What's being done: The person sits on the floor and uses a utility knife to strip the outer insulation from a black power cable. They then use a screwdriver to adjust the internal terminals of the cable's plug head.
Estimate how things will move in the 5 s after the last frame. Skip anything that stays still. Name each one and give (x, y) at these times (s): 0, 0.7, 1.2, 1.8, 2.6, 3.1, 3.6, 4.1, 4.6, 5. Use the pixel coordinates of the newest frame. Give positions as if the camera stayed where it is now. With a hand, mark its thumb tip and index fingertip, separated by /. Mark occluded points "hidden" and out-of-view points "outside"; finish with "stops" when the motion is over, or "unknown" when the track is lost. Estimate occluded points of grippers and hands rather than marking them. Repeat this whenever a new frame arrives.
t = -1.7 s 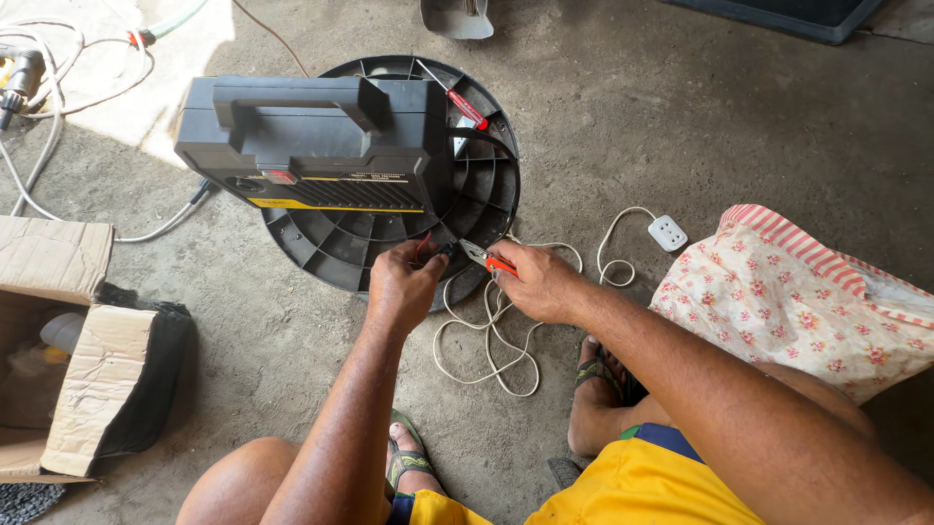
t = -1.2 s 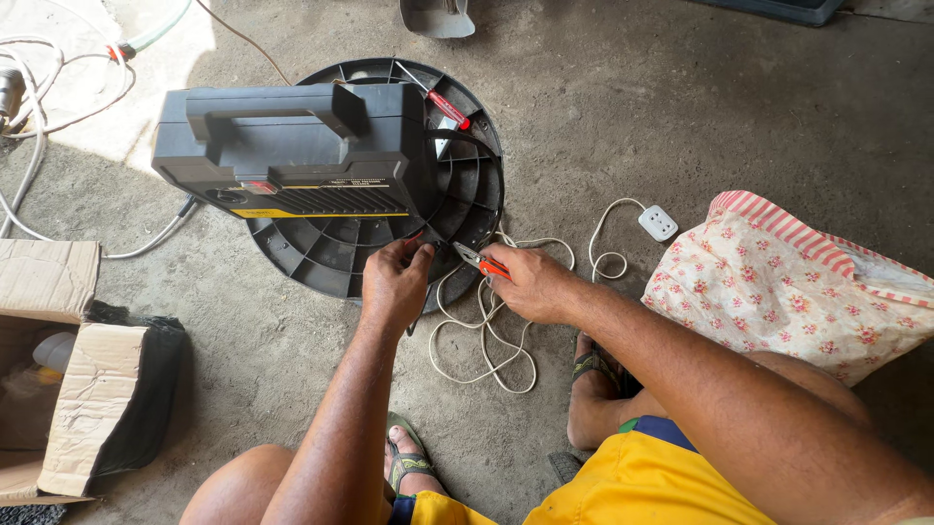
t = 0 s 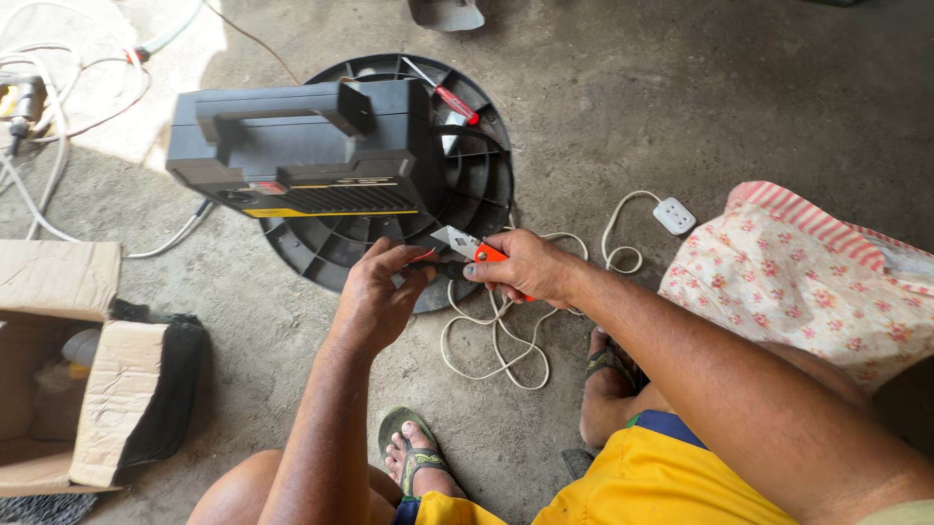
orange utility knife: (483, 252) (476, 258) (502, 262) (490, 271) (471, 271) stops
left hand: (434, 272)/(434, 254) (427, 264)/(418, 254) (437, 262)/(428, 243) (440, 261)/(434, 243) (439, 259)/(434, 245) (438, 260)/(433, 246) (438, 258)/(431, 248) (437, 258)/(431, 248) (435, 257)/(432, 253) (436, 248)/(424, 250)
right hand: (467, 273)/(475, 275) (475, 276)/(480, 268) (499, 271)/(495, 252) (487, 280)/(488, 266) (481, 290)/(493, 284) stops

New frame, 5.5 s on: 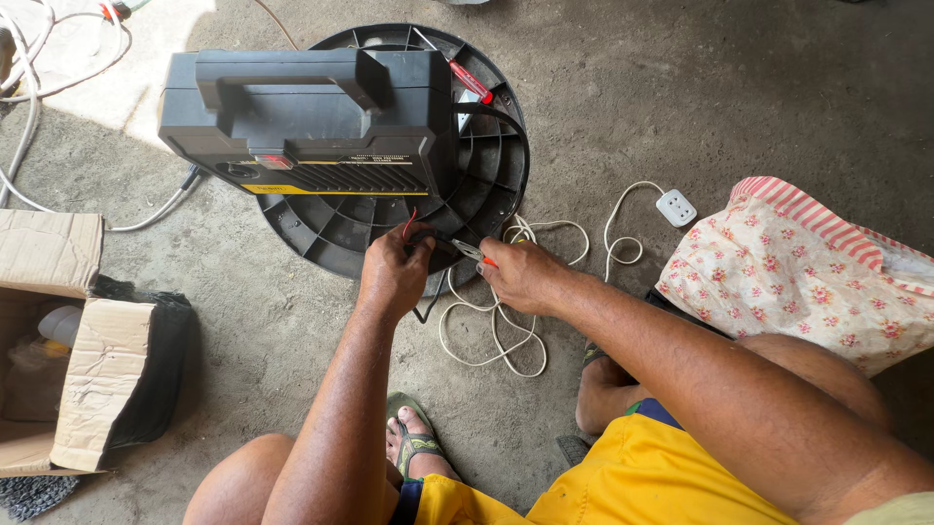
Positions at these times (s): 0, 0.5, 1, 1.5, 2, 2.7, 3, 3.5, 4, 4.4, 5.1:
orange utility knife: (479, 257) (503, 203) (474, 185) stops
black power cable: (442, 248) (444, 252) (441, 231) (465, 220) (481, 231) (477, 236) (480, 239) (489, 244) (482, 252) (478, 242) (486, 237)
left hand: (430, 239)/(430, 233) (432, 242)/(423, 237) (443, 240)/(449, 235) (496, 257)/(500, 250) (486, 238)/(486, 251) (493, 236)/(489, 236) (498, 237)/(491, 240) (489, 243)/(476, 265) (494, 263)/(469, 263) (489, 252)/(473, 273) (497, 243)/(478, 261)
right hand: (481, 268)/(493, 267) (504, 223)/(515, 177) (456, 239)/(455, 246) (487, 191)/(481, 223) (488, 224)/(492, 232) (496, 210)/(496, 233) (499, 211)/(513, 242) (483, 214)/(505, 237) (497, 247)/(498, 258) (487, 232)/(488, 237) (490, 222)/(495, 244)

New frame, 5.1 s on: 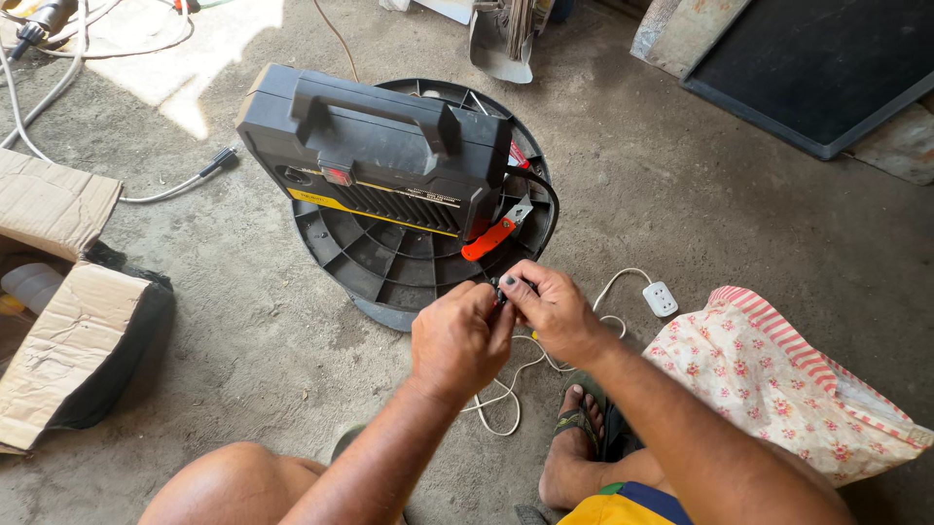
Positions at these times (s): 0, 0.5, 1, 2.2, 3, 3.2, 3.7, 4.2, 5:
black power cable: (501, 295) (503, 285) (510, 290) (515, 354) (511, 323) (515, 334) (537, 308) (511, 300) (541, 317)
left hand: (513, 303)/(491, 317) (515, 296)/(492, 316) (492, 286)/(512, 319) (504, 366)/(501, 370) (520, 329)/(518, 352) (507, 317)/(517, 349) (544, 321)/(548, 341) (518, 312)/(525, 340) (546, 341)/(541, 357)
right hand: (506, 282)/(504, 302) (522, 254)/(506, 274) (527, 265)/(509, 282) (534, 357)/(558, 391) (511, 330)/(506, 308) (514, 320)/(504, 292) (560, 274)/(560, 306) (517, 275)/(529, 287) (548, 273)/(547, 314)

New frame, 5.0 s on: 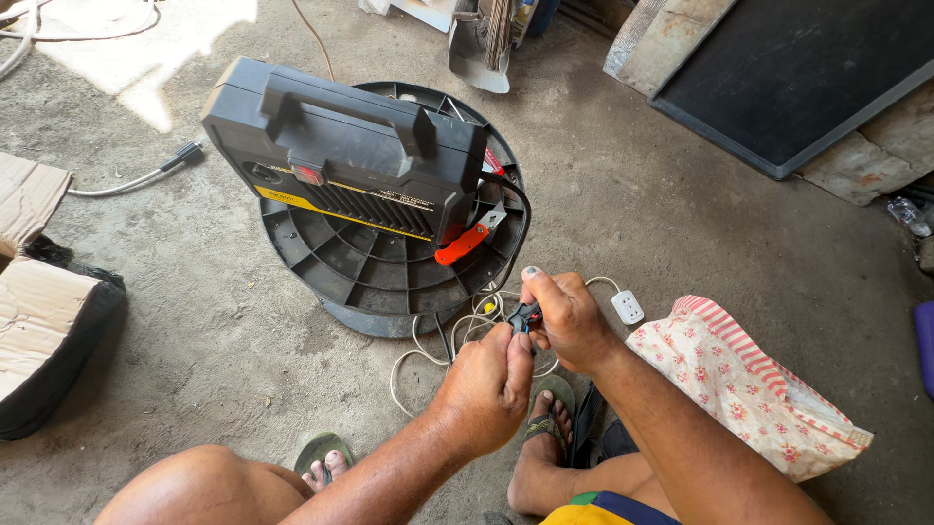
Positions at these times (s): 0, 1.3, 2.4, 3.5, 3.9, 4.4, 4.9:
black power cable: (522, 316) (520, 339) (524, 339) (536, 330) (516, 326) (491, 322) (504, 316)
left hand: (527, 339)/(522, 355) (506, 334)/(507, 340) (526, 374)/(509, 351) (523, 367)/(507, 366) (504, 355)/(496, 357) (470, 320)/(480, 307) (501, 348)/(488, 330)
right hand: (531, 272)/(528, 313) (521, 302)/(546, 330) (525, 300)/(549, 316) (559, 280)/(526, 324) (523, 321)/(509, 309) (520, 360)/(498, 331) (521, 322)/(512, 322)

